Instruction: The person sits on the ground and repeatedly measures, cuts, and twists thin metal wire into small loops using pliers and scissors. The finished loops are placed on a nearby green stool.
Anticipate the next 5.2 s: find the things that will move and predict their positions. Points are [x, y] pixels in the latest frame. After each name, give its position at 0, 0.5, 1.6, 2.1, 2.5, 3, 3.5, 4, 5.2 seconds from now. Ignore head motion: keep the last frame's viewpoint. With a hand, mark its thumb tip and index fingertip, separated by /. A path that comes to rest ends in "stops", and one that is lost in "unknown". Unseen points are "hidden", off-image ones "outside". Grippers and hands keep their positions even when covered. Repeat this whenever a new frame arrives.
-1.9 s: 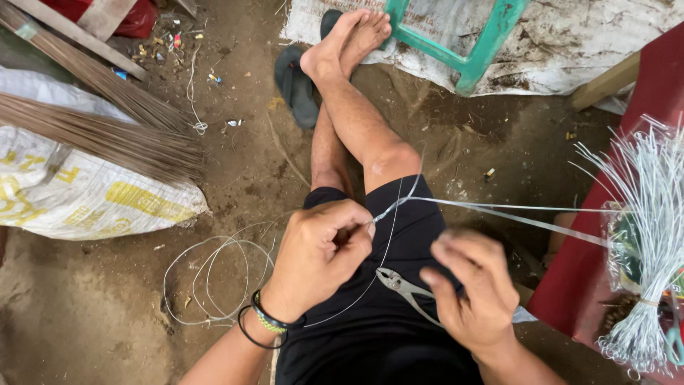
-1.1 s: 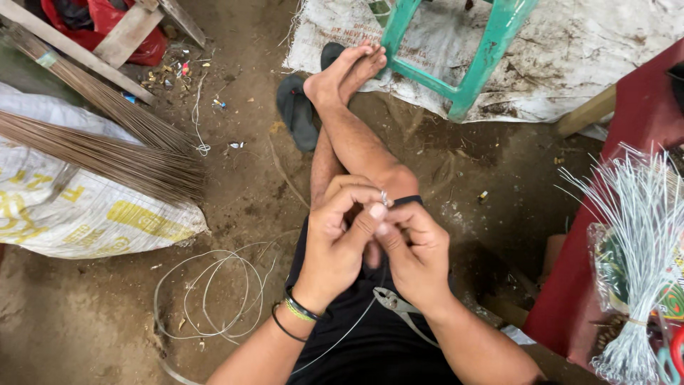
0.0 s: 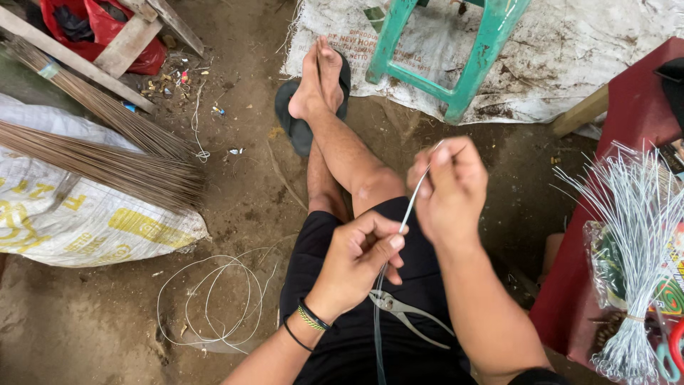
red-handled scissors: [677, 344] [677, 344] [677, 344] [677, 344] [677, 344] [677, 344] outside outside [655, 310]
long coiled thin wire: [214, 299] [211, 300] [182, 294] [184, 292] [192, 275] [292, 248] [294, 260] [286, 266] [262, 268]
doubled wire piece with loop: [406, 219] [417, 210] [316, 206] [313, 231] [303, 126] [392, 192] [415, 220] [419, 222] [409, 221]
left hand: [399, 238]/[403, 232] [368, 254]/[373, 251] [286, 157]/[280, 143] [284, 145]/[287, 139] [304, 143]/[306, 138] [385, 199]/[393, 191] [409, 227]/[417, 222] [411, 230]/[419, 225] [404, 226]/[410, 225]
right hand: [438, 152]/[433, 157] [501, 129]/[495, 138] [362, 297]/[358, 289] [348, 321]/[347, 315] [339, 331]/[342, 315] [612, 329]/[614, 327] outside outside [618, 333]/[635, 303]

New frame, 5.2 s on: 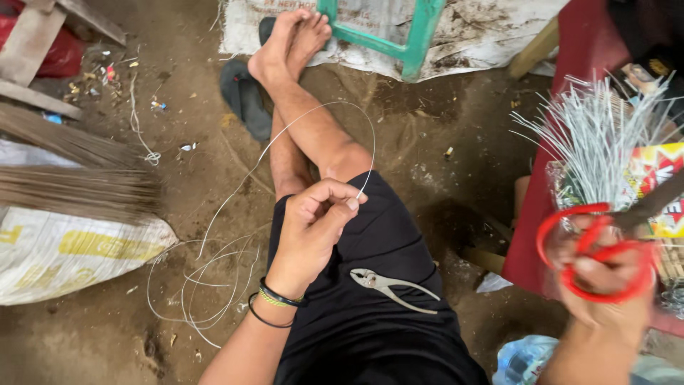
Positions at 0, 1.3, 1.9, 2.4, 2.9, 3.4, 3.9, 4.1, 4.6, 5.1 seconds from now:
red-handled scissors: [609, 237] [378, 265] [376, 271] [419, 239] outside [660, 231] stops
long coiled thin wire: [208, 280] [202, 280] [200, 279] [199, 282] [200, 276] [184, 294] [242, 256] [250, 240] [228, 257] [207, 223]
doubled wire piece with loop: [358, 198] [343, 241] [344, 249] [326, 226] [314, 236] [319, 218] [408, 202] hidden hidden hidden
left hand: [354, 205]/[360, 202] [335, 245]/[341, 243] [333, 260]/[353, 229] [318, 237]/[327, 204] [269, 160]/[269, 123] [263, 143]/[261, 111] [310, 163]/[308, 138] [331, 183]/[331, 167] [374, 203]/[373, 192] [369, 111]/[374, 107]
right hand: [578, 266]/[591, 234] [354, 279]/[353, 253] [363, 276]/[361, 269] [403, 255]/[415, 233] [674, 241]/[677, 247] [559, 239]/[553, 228] [470, 247]/[459, 240] outside outside outside

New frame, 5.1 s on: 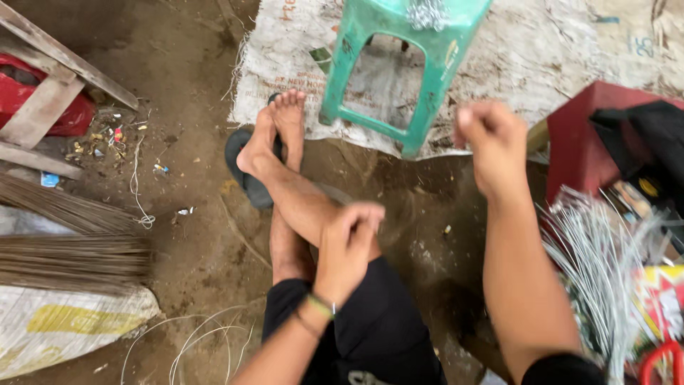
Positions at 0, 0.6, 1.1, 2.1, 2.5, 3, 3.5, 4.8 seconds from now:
long coiled thin wire: [192, 344] [201, 255] [217, 207] [218, 270] [208, 330] [206, 327] [187, 343] [187, 336]
doubled wire piece with loop: hidden hidden hidden hidden [373, 380] [380, 315] [348, 346] [359, 350]
left hand: [372, 219]/[377, 214] [419, 22]/[409, 21] [411, 32]/[403, 38] [358, 335]/[346, 334] [312, 372]/[304, 377] [329, 327]/[328, 315] [342, 362]/[338, 329] [358, 364]/[344, 359]
right hand: [463, 117]/[463, 118] outside outside [361, 292]/[329, 281] [401, 297]/[395, 279] [408, 328]/[405, 313] [391, 355]/[384, 353] [368, 370]/[377, 364]

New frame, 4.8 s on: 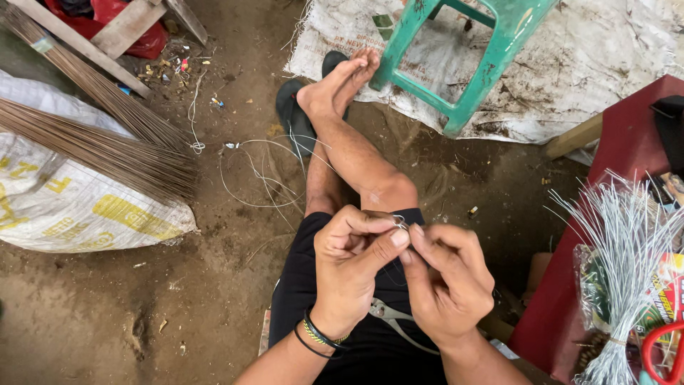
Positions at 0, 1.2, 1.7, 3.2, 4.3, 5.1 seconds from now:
long coiled thin wire: [265, 174] [267, 182] [240, 246] [244, 256] [242, 254] [239, 263]
doubled wire piece with loop: [401, 224] [390, 241] [378, 243] [390, 244] [371, 252] [374, 239]
left hand: [397, 238]/[385, 230] [389, 255]/[382, 224] [372, 248]/[364, 241] [377, 256]/[385, 249] [378, 261]/[374, 242] [376, 247]/[373, 249]
right hand: [404, 246]/[416, 230] [404, 245]/[406, 244] [379, 254]/[391, 249] [398, 245]/[407, 244] [377, 261]/[389, 259] [383, 252]/[396, 250]

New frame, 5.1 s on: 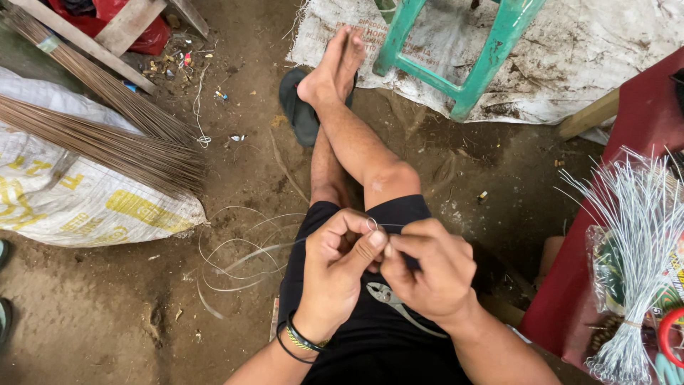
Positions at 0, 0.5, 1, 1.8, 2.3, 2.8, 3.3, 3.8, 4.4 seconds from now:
metal pliers: [398, 303] [398, 303] [398, 303] [398, 303] [393, 295] [403, 257] [394, 259] stops
long coiled thin wire: [240, 255] [241, 247] [250, 251] [250, 250] [256, 241] stops
doubled wire piece with loop: [376, 227] [378, 224] [380, 235] [372, 198] [393, 175] [424, 203] [429, 207] [424, 208] [414, 200]
left hand: [378, 235]/[375, 237] [368, 240]/[370, 232] [372, 237]/[367, 234] [350, 224]/[354, 225] [357, 222]/[362, 224] [377, 249]/[378, 252] [380, 259]/[374, 261] [383, 260]/[377, 265] [381, 249]/[375, 252]
right hand: [385, 240]/[398, 237] [387, 232]/[394, 233] [378, 237]/[389, 238] [383, 234]/[387, 214] [410, 322]/[404, 286] [393, 265]/[390, 253] [383, 258]/[377, 230] [379, 260]/[382, 240] [386, 265]/[387, 258]

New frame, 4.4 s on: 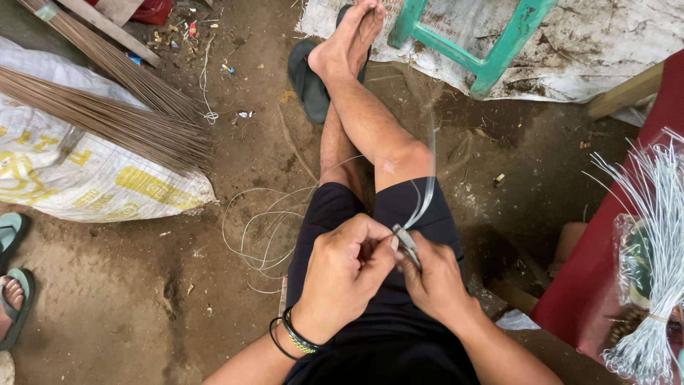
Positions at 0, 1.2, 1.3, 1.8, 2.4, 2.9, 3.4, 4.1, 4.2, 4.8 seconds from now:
metal pliers: [409, 247] [409, 253] [408, 253] [403, 252] [400, 285] [405, 294] stops
long coiled thin wire: [264, 230] [265, 227] [264, 228] [263, 229] [263, 228] [265, 232] [254, 235] [261, 203] [262, 203] [251, 229]
doubled wire piece with loop: [430, 187] [476, 146] [481, 141] [451, 136] [442, 164] [417, 230] [450, 217] [451, 222] [456, 219] [500, 205]
left hand: [392, 240]/[386, 243] [385, 252]/[383, 232] [386, 251]/[383, 233] [382, 243]/[379, 229] [373, 228]/[370, 223] [412, 242]/[404, 230] [431, 244]/[432, 212] [439, 234]/[437, 238] [440, 236]/[438, 241] [412, 243]/[412, 241]
right hand: [397, 254]/[398, 246] [394, 261]/[393, 241] [395, 260]/[393, 240] [389, 265]/[385, 266] [396, 296]/[406, 269] [409, 249]/[412, 235] [442, 238]/[443, 225] [470, 214]/[465, 209] [487, 201]/[482, 199] [629, 149]/[619, 163]

